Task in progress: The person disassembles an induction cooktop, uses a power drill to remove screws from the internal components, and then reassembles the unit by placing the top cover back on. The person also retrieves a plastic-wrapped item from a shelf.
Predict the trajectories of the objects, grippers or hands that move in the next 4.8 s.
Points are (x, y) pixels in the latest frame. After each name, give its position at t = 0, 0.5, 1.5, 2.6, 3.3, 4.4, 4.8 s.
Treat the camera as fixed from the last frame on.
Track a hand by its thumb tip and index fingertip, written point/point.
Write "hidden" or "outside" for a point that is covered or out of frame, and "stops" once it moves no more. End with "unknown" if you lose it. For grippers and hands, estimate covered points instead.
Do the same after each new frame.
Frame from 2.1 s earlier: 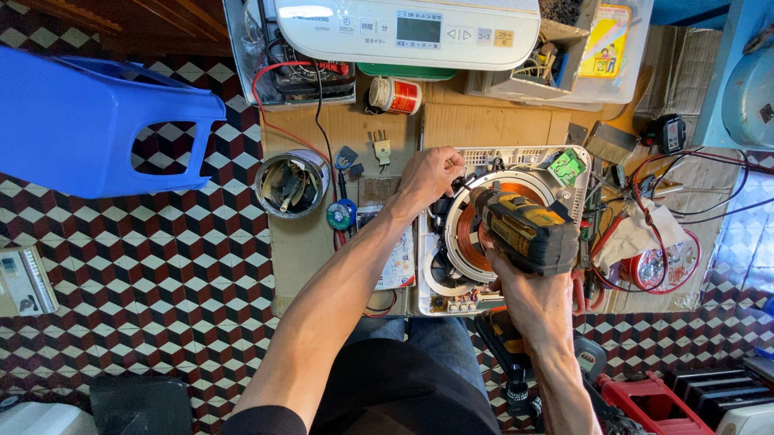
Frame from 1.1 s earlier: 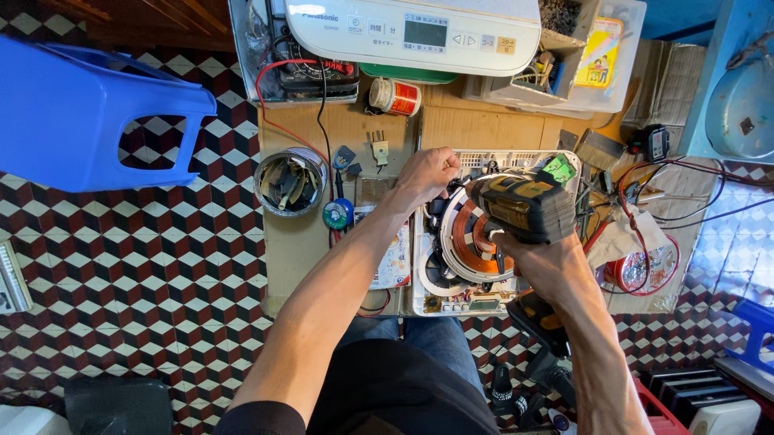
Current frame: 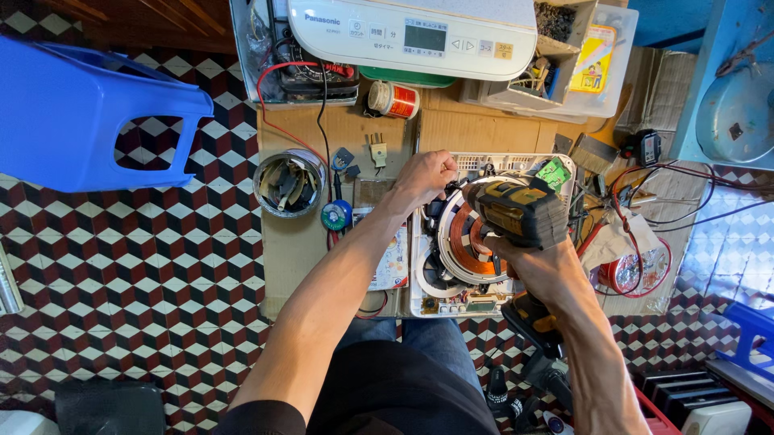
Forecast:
right hand: (481, 242)/(494, 240) (479, 238)/(489, 218) (495, 237)/(496, 217) (503, 240)/(508, 215) (507, 235)/(509, 213) (506, 242)/(523, 198) (510, 237)/(524, 200)

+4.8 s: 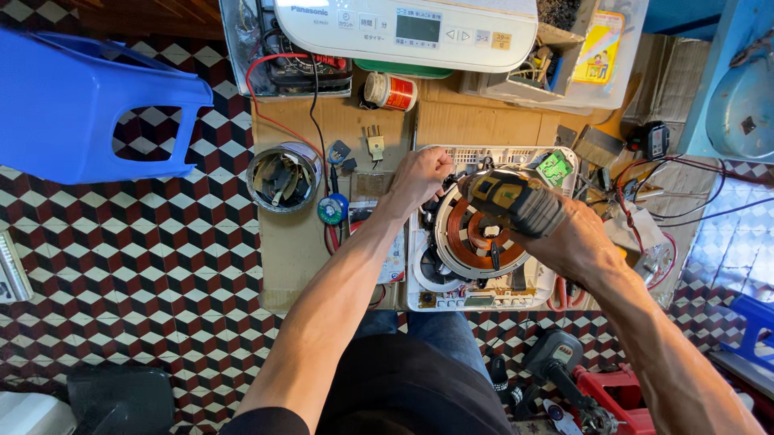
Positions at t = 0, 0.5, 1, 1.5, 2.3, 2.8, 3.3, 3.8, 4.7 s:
yellow and black cordless drill: (515, 207) (514, 208) (502, 225) (634, 368) (619, 357) (644, 371) (615, 337) (656, 383) (694, 396)
left hand: (448, 167)/(449, 171) (450, 166)/(451, 170) (450, 165)/(449, 167) (445, 181)/(441, 159) (473, 321)/(467, 310) (536, 326)/(528, 320) (517, 326)/(513, 318) (546, 282)/(548, 281) (548, 308)/(553, 307)
right hand: (505, 235)/(521, 197) (511, 229)/(515, 178) (508, 247)/(509, 186) (596, 385)/(606, 363) (600, 380)/(599, 372) (621, 390)/(623, 369) (598, 356)/(597, 342) (629, 399)/(625, 381) (667, 413)/(648, 390)

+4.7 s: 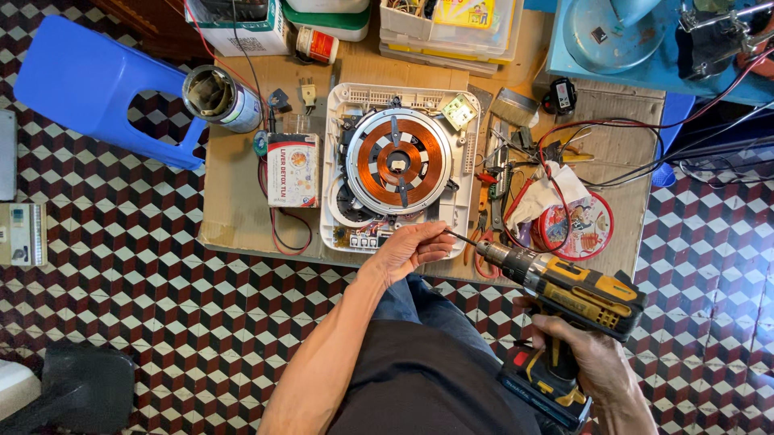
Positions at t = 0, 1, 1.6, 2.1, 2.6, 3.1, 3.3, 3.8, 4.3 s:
yellow and black cordless drill: (568, 300) (519, 264) (512, 240) (510, 225) (502, 212) (499, 208) (501, 207) (542, 233) (521, 251)
left hand: (435, 224)/(446, 230) (454, 189)/(470, 188) (453, 192)/(469, 191) (453, 194)/(471, 192) (451, 194)/(458, 193) (451, 194)/(458, 197) (443, 209)/(450, 210) (454, 225)/(453, 214) (446, 224)/(445, 219)
right hand: (538, 319)/(527, 302) (507, 289)/(505, 273) (500, 256)/(519, 205) (499, 248)/(512, 201) (493, 230)/(504, 213) (491, 226)/(495, 185) (495, 217)/(496, 185) (537, 252)/(539, 245) (505, 269)/(513, 256)

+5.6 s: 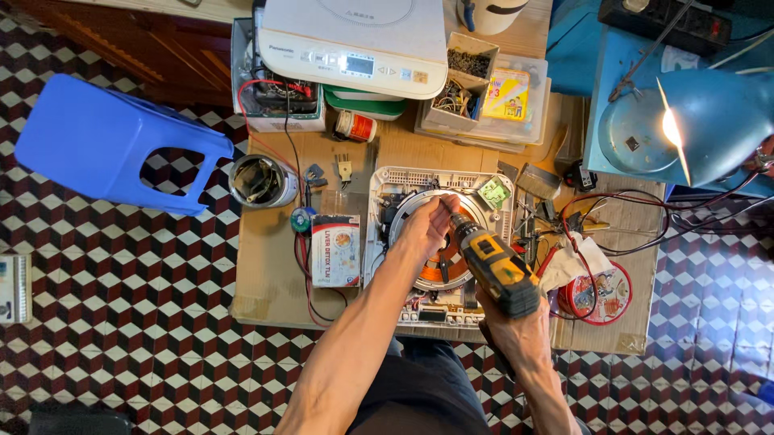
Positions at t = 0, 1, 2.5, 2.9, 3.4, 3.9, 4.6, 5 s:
yellow and black cordless drill: (499, 273) (488, 203) (474, 170) (473, 178) (485, 164) (564, 327) (606, 349) (605, 337)
left hand: (434, 195)/(448, 196) (440, 187)/(443, 184) (435, 155)/(420, 174) (436, 157)/(420, 176) (435, 151)/(422, 173) (411, 214)/(411, 211) (479, 281)/(479, 287) (478, 275)/(487, 278)
right hand: (479, 291)/(493, 274) (471, 219)/(484, 206) (454, 188)/(467, 180) (459, 198)/(477, 190) (471, 190)/(495, 178) (538, 341)/(568, 312) (583, 368)/(581, 358) (582, 361)/(579, 348)

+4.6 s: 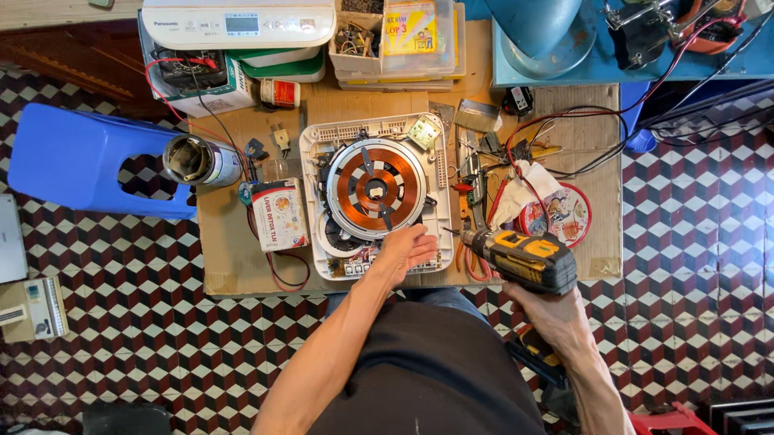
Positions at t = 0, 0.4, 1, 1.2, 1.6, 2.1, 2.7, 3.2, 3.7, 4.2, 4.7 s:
yellow and black cordless drill: (530, 263) (525, 251) (402, 259) (379, 245) (362, 230) (343, 205) (321, 198) (317, 201) (318, 193) (348, 186) (509, 242)
left hand: (422, 226)/(427, 232) (412, 217)/(422, 219) (336, 215)/(344, 209) (333, 211)/(340, 203) (334, 209)/(340, 200) (321, 216)/(324, 210) (328, 211)/(330, 199) (327, 213)/(328, 200) (331, 212)/(330, 199) (330, 211)/(324, 199) (345, 230)/(336, 215)
right hand: (506, 285)/(509, 277) (503, 278)/(505, 267) (407, 274)/(393, 228) (382, 262)/(372, 218) (368, 253)/(357, 204) (345, 226)/(354, 210) (324, 221)/(334, 203) (327, 220)/(324, 196) (334, 210)/(331, 190) (358, 212)/(369, 189) (492, 266)/(500, 255)

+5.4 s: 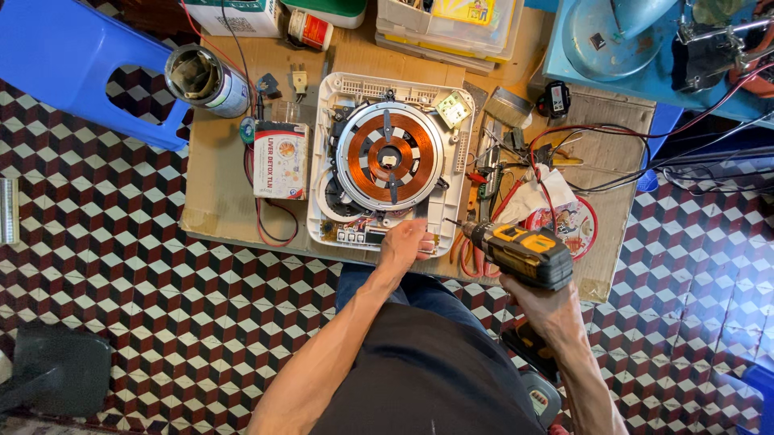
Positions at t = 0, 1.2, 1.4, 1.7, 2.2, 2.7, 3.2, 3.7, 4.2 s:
yellow and black cordless drill: (526, 257) (514, 255) (525, 266) (540, 283) (540, 282) (481, 244) (493, 257) (487, 277) (491, 291)
left hand: (422, 227)/(426, 222) (425, 216)/(429, 218) (432, 218)/(440, 223) (443, 206)/(457, 215) (441, 197)/(453, 203) (436, 161)/(451, 165) (445, 165)/(459, 171) (449, 205)/(451, 205) (441, 223)/(436, 220)
right hand: (504, 280)/(510, 275) (492, 272)/(502, 263) (498, 282)/(508, 268) (506, 298)/(515, 285) (505, 296)/(511, 284) (470, 264)/(498, 218) (468, 272)/(475, 250) (463, 292)/(475, 281) (470, 312)/(479, 291)

